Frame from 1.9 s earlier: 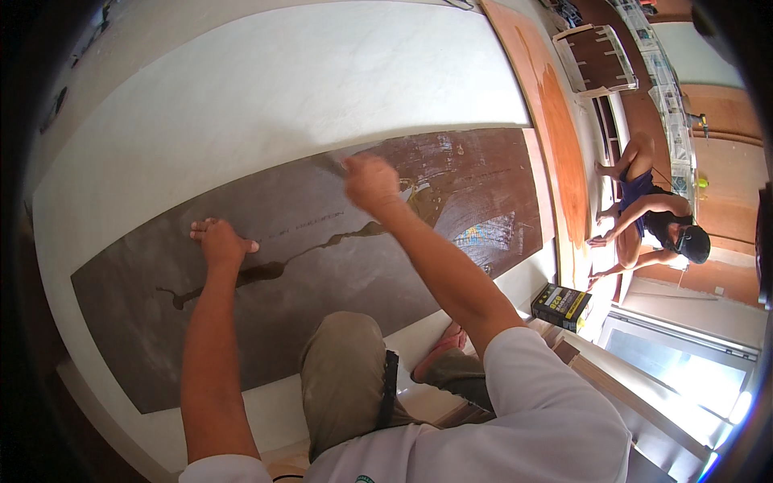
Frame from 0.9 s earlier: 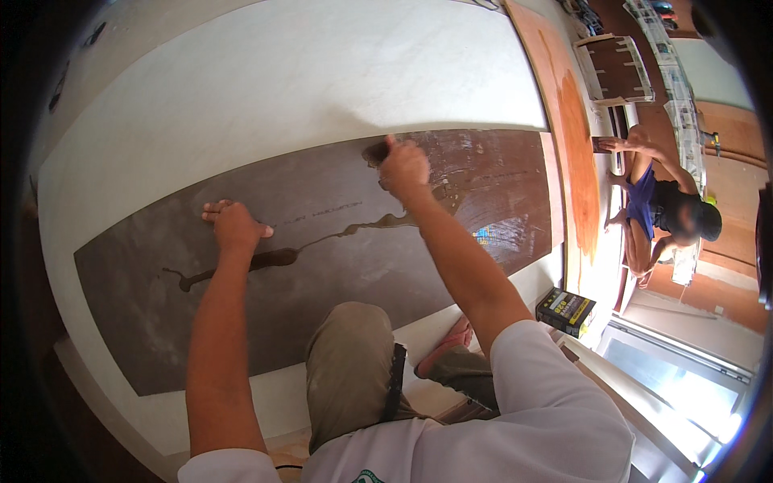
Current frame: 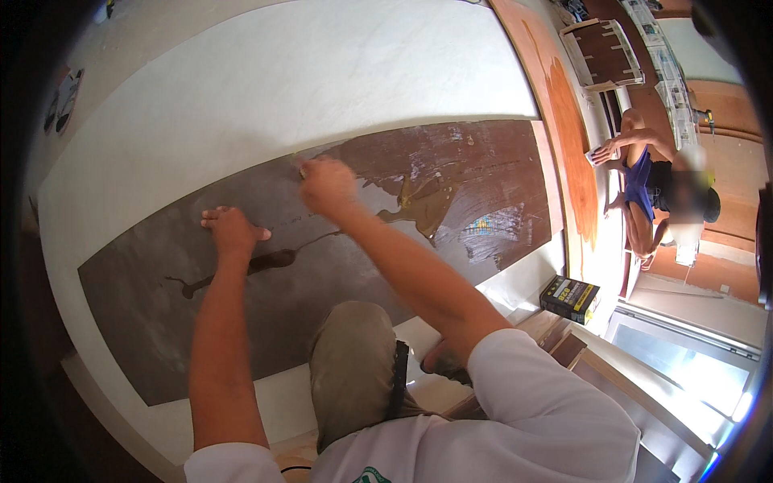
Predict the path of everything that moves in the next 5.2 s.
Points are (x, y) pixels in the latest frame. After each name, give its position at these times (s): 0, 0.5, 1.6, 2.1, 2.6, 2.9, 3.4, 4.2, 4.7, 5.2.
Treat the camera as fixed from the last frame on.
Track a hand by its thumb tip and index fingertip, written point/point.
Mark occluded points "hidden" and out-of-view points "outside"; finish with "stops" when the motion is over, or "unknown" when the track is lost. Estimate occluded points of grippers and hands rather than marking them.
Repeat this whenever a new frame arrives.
red plastic glue spreader: (301, 168) (337, 203) (450, 210) (424, 229) (351, 264) (360, 307) (507, 241) (492, 253) (485, 260) (480, 233)
left hand: (263, 237)/(226, 216) (264, 236)/(227, 215) (249, 237)/(216, 223) (250, 236)/(220, 224) (253, 233)/(224, 222) (252, 226)/(224, 211) (241, 231)/(214, 221) (251, 230)/(222, 220) stops
right hand: (315, 174)/(315, 169) (358, 206)/(349, 198) (452, 217)/(450, 210) (429, 246)/(425, 231) (357, 282)/(352, 263) (371, 316)/(374, 297) (505, 250)/(502, 240) (489, 268)/(487, 256) (483, 274)/(481, 256) (474, 252)/(474, 243)

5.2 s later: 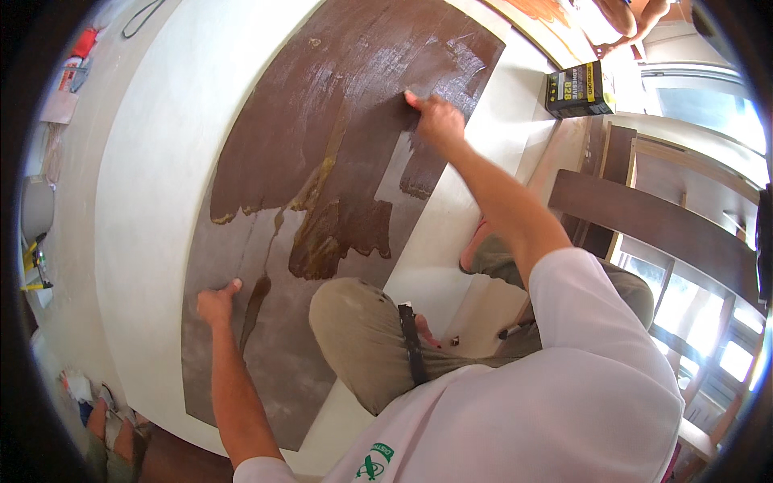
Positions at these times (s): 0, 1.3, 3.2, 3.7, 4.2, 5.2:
red plastic glue spreader: (413, 100) (359, 235) (336, 254) (332, 208) (366, 204) (391, 209)
left hand: (237, 284)/(217, 298) (238, 284)/(217, 296) (207, 305)/(195, 313) (346, 468)/(351, 434) (484, 378)/(451, 354) (472, 431)/(468, 417)
right hand: (423, 123)/(418, 114) (379, 237)/(365, 227) (360, 254)/(339, 242) (345, 218)/(337, 212) (384, 217)/(371, 206) (401, 221)/(396, 210)

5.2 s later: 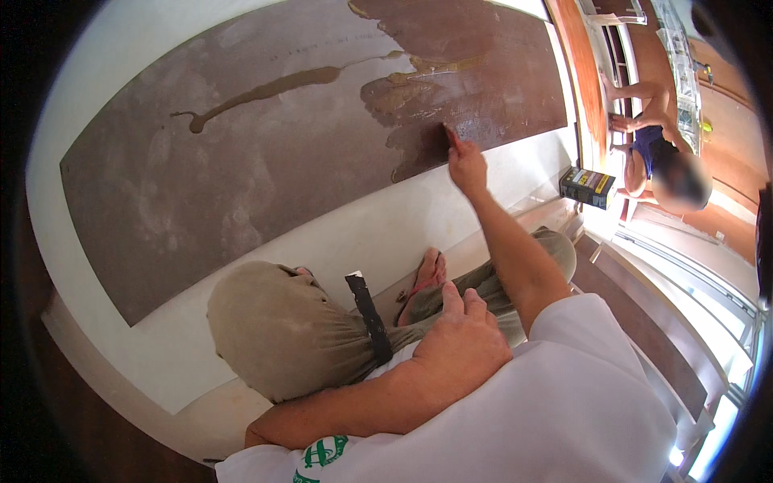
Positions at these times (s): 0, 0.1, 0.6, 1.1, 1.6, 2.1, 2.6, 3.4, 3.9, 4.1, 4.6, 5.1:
red plastic glue spreader: (451, 136) (425, 153) (416, 161) (400, 158) (395, 107) (401, 54) (392, 1) (331, 7) (397, 0) (352, 7) (406, 2) (430, 1)
left hand: (483, 347)/(476, 330) (482, 346)/(476, 327) (197, 208)/(163, 179) (201, 200)/(165, 188) (217, 206)/(164, 201) (226, 208)/(160, 199) (235, 204)/(169, 198) (239, 203)/(171, 198) (237, 204)/(170, 198) stops
right hand: (451, 150)/(451, 141) (433, 161)/(434, 155) (431, 166)/(430, 157) (412, 165)/(410, 155) (404, 122)/(403, 118) (406, 58)/(408, 58) (394, 10)/(399, 13) (317, 13)/(323, 17) (394, 10)/(393, 5) (360, 12)/(362, 9) (411, 12)/(404, 1) (426, 9)/(431, 12)

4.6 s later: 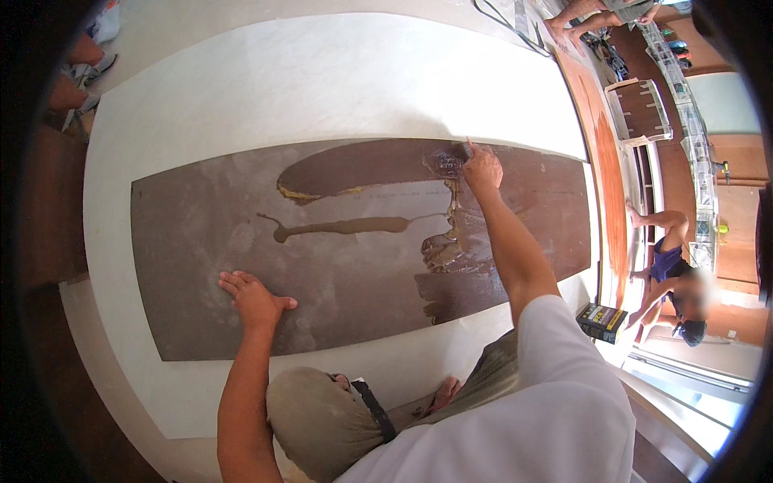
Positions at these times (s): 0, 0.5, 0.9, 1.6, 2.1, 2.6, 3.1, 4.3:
red plastic glue spreader: (469, 149) (489, 149) (481, 147) (476, 133) (473, 142) (463, 158) (470, 144) (358, 136)
right hand: (471, 161)/(467, 147) (484, 158)/(488, 160) (475, 154)/(479, 156) (470, 141)/(475, 141) (469, 147)/(474, 147) (464, 170)/(463, 167) (468, 155)/(470, 152) (357, 152)/(361, 143)

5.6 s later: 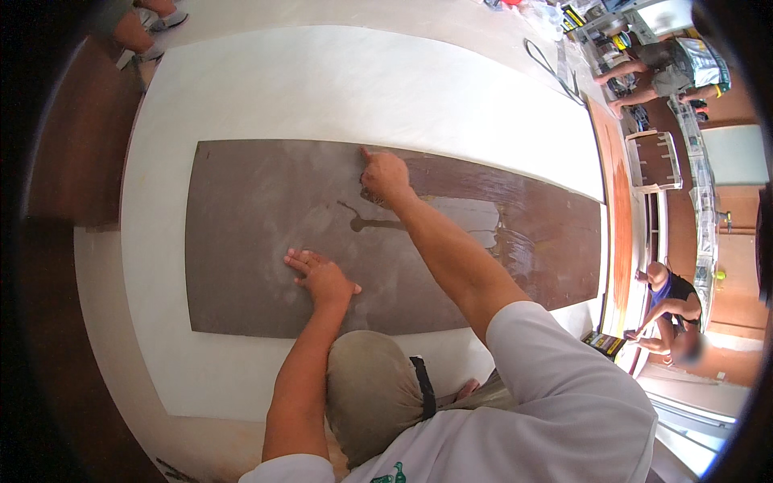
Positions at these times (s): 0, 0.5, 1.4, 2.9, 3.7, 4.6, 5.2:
red plastic glue spreader: (366, 155) (382, 153) (473, 193) (536, 232) (519, 234) (378, 299) (461, 250)
left hand: (356, 288)/(305, 252) (353, 290)/(303, 256) (348, 290)/(294, 254) (329, 286)/(282, 248) (329, 288)/(283, 254) (280, 288)/(250, 265) (262, 316)/(229, 281)
right hand: (379, 167)/(383, 165) (381, 165)/(381, 151) (475, 202)/(473, 194) (534, 240)/(535, 234) (519, 243)/(519, 238) (396, 312)/(393, 290) (457, 266)/(457, 248)

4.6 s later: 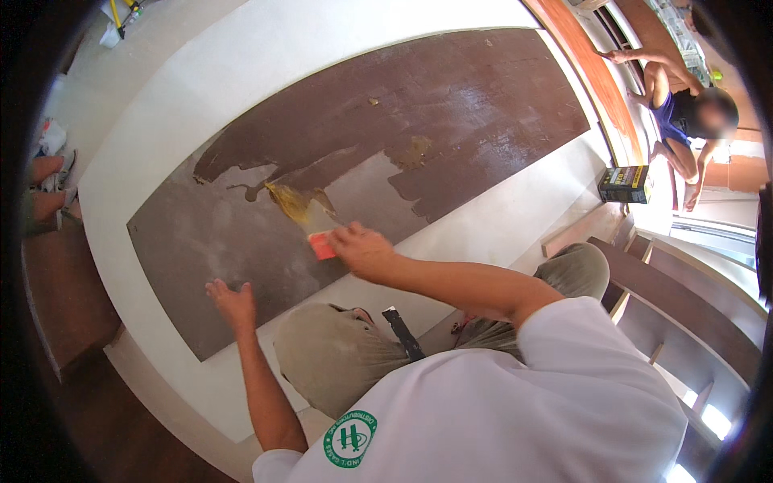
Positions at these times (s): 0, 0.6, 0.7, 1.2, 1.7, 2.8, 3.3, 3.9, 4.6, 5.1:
red plastic glue spreader: (322, 245) (386, 149) (330, 185) (417, 185) (400, 181) (425, 169) (451, 168) (479, 161) (500, 163) (469, 200)
brown laminate sheet: (362, 157) (362, 157) (362, 157) (350, 159) (367, 150) (375, 146) (376, 150) (383, 153) stops
left hand: (247, 285)/(215, 282) (247, 318)/(210, 305) (250, 316)/(209, 301) (197, 327)/(182, 344) (187, 338)/(184, 334) (202, 328)/(193, 324) (213, 330)/(194, 332) (272, 344)/(266, 318) (341, 390)/(270, 323) (337, 394)/(265, 331)
right hand: (348, 248)/(333, 228) (392, 167)/(383, 149) (341, 199)/(331, 187) (420, 203)/(421, 189) (406, 201)/(404, 186) (432, 181)/(426, 171) (454, 189)/(445, 170) (483, 178)/(475, 161) (508, 172)/(505, 162) (484, 209)/(480, 202)

